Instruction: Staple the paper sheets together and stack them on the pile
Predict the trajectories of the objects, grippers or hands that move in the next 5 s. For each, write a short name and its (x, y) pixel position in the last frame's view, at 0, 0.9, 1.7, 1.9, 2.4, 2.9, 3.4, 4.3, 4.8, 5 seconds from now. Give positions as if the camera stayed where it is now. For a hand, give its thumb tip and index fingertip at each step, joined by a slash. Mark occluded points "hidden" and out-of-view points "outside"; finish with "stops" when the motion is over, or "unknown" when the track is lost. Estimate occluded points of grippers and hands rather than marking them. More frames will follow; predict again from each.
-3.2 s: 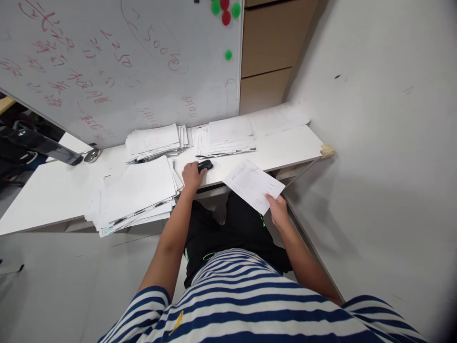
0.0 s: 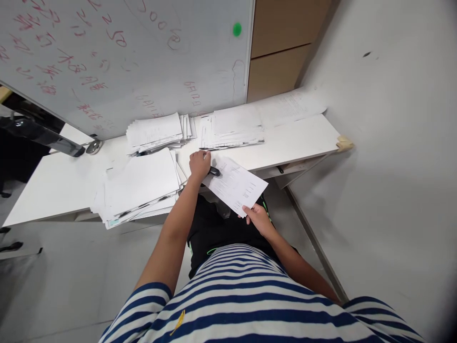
set of white printed sheets: (235, 185) (263, 171) (207, 151) (167, 132) (156, 130) stops
left hand: (209, 153)/(208, 156) (199, 156)/(204, 165) (219, 167)/(214, 161) (222, 170)/(212, 165) (220, 168)/(211, 165) (220, 167)/(210, 164) (219, 167)/(210, 164) (220, 167)/(211, 164) (218, 166)/(209, 161) (218, 168)/(208, 156)
right hand: (242, 205)/(241, 208) (284, 185)/(280, 188) (232, 155)/(234, 163) (191, 135)/(193, 139) (217, 131)/(220, 126) (228, 133)/(234, 131) (232, 132)/(233, 132) (228, 126)/(234, 130) (232, 124)/(234, 130) (242, 132)/(242, 137)

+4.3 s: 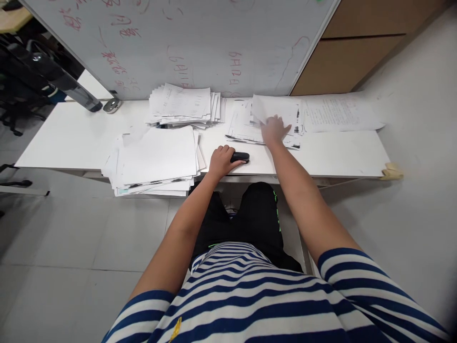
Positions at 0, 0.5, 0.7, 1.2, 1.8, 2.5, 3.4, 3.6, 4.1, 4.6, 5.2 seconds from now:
black stapler: (237, 156) (235, 155) (234, 156) (230, 156) (230, 156) (230, 156) (234, 155) (232, 155) (232, 157) (235, 157) (227, 156)
set of white sheets with sparse writing: (274, 112) (270, 108) (290, 112) (276, 164) (275, 147) (284, 151) (286, 180) (279, 182) (262, 179) (256, 179) (259, 176)
left hand: (244, 162)/(234, 155) (243, 159)/(234, 152) (243, 162)/(235, 146) (259, 164)/(254, 156) (269, 150)/(264, 148) (268, 160)/(265, 162) (240, 160)/(236, 146) (236, 159)/(234, 150) (236, 160)/(234, 152) (248, 143)/(243, 143) (255, 142)/(249, 146)
right hand: (264, 117)/(267, 122) (271, 116)/(269, 123) (289, 130)/(282, 135) (320, 167)/(285, 161) (280, 158)/(276, 154) (280, 166)/(277, 164) (301, 198)/(301, 194) (299, 197)/(298, 192) (284, 190)/(281, 185) (278, 187)/(275, 183) (271, 191)/(268, 188)

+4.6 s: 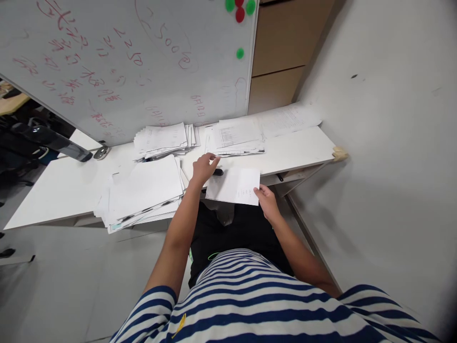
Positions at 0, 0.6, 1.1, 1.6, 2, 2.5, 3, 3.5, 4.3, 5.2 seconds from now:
set of white sheets with sparse writing: (233, 185) (237, 182) (235, 182) (264, 173) (254, 174) (204, 145) (162, 138) stops
left hand: (220, 158)/(217, 159) (228, 156)/(225, 161) (209, 159)/(211, 164) (206, 161)/(208, 169) (207, 161)/(209, 169) (207, 164)/(209, 168) (208, 164)/(207, 168) (205, 161)/(206, 169) stops
right hand: (254, 188)/(253, 185) (251, 193)/(249, 192) (254, 191)/(252, 190) (289, 183)/(288, 182) (280, 183)/(277, 182) (228, 148)/(228, 151) (187, 147)/(190, 141) (222, 150)/(232, 137) (233, 135)/(230, 130) (228, 138)/(231, 133)

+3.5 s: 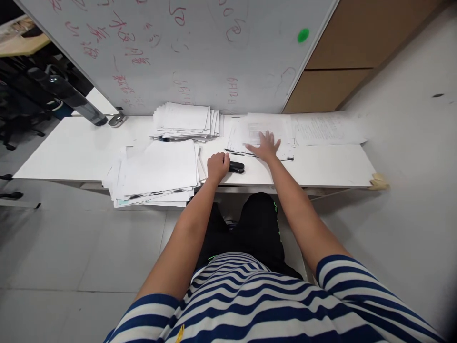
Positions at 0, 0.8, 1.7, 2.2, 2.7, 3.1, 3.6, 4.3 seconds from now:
black stapler: (233, 167) (233, 166) (234, 166) (230, 166) (242, 178) stops
set of white sheets with handwritten notes: (270, 130) (268, 124) (268, 128) (264, 115) (271, 156) (267, 161) (268, 157) (275, 168)
left hand: (227, 154)/(226, 163) (226, 154)/(226, 163) (227, 154)/(226, 163) (225, 152)/(224, 160) (254, 167)/(240, 149) (251, 164)/(244, 173) (251, 162)/(248, 165) (257, 176)/(255, 176)
right hand: (246, 146)/(259, 134) (264, 132)/(260, 125) (256, 134)/(260, 128) (274, 118)/(267, 124) (301, 152)/(285, 152) (313, 157)/(288, 150) unknown

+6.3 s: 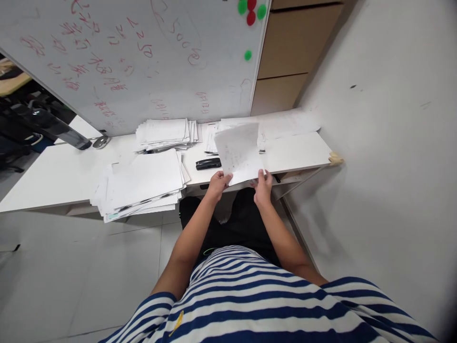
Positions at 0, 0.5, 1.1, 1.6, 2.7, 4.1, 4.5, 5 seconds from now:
set of white sheets with handwritten notes: (239, 153) (255, 175) (246, 178) (236, 176) (237, 177) (166, 131) stops
left hand: (233, 174)/(227, 175) (222, 167)/(218, 163) (215, 166)/(212, 160) (218, 168)/(214, 161) (213, 144)/(213, 153) (218, 169)/(208, 165) stops
right hand: (259, 170)/(260, 169) (265, 188)/(264, 184) (263, 183)/(261, 180) (252, 181)/(251, 178) (255, 182)/(252, 182) unknown

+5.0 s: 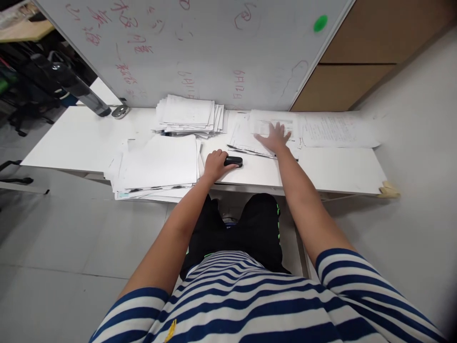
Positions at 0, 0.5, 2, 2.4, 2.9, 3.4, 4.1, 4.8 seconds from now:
black stapler: (231, 161) (231, 160) (227, 160) (224, 172) stops
set of white sheets with printed tables: (273, 127) (275, 125) (282, 122) (250, 176) (250, 184) (252, 188) (262, 182) (272, 164)
white sheet with dense printed text: hidden hidden hidden (259, 179) (275, 184) (294, 179) (275, 123) (286, 125)
left hand: (237, 165)/(227, 159) (237, 165)/(227, 159) (237, 163)/(226, 147) (243, 167)/(238, 165) (245, 172)/(237, 178) (254, 168)/(246, 174) (254, 167)/(252, 171) (249, 160)/(245, 165)
right hand: (255, 133)/(270, 122) (257, 134)/(269, 123) (294, 141)/(280, 133) (290, 178)/(270, 177) (288, 189)/(285, 179) (313, 185)/(305, 195) (284, 122)/(282, 122) (287, 167)/(290, 153)

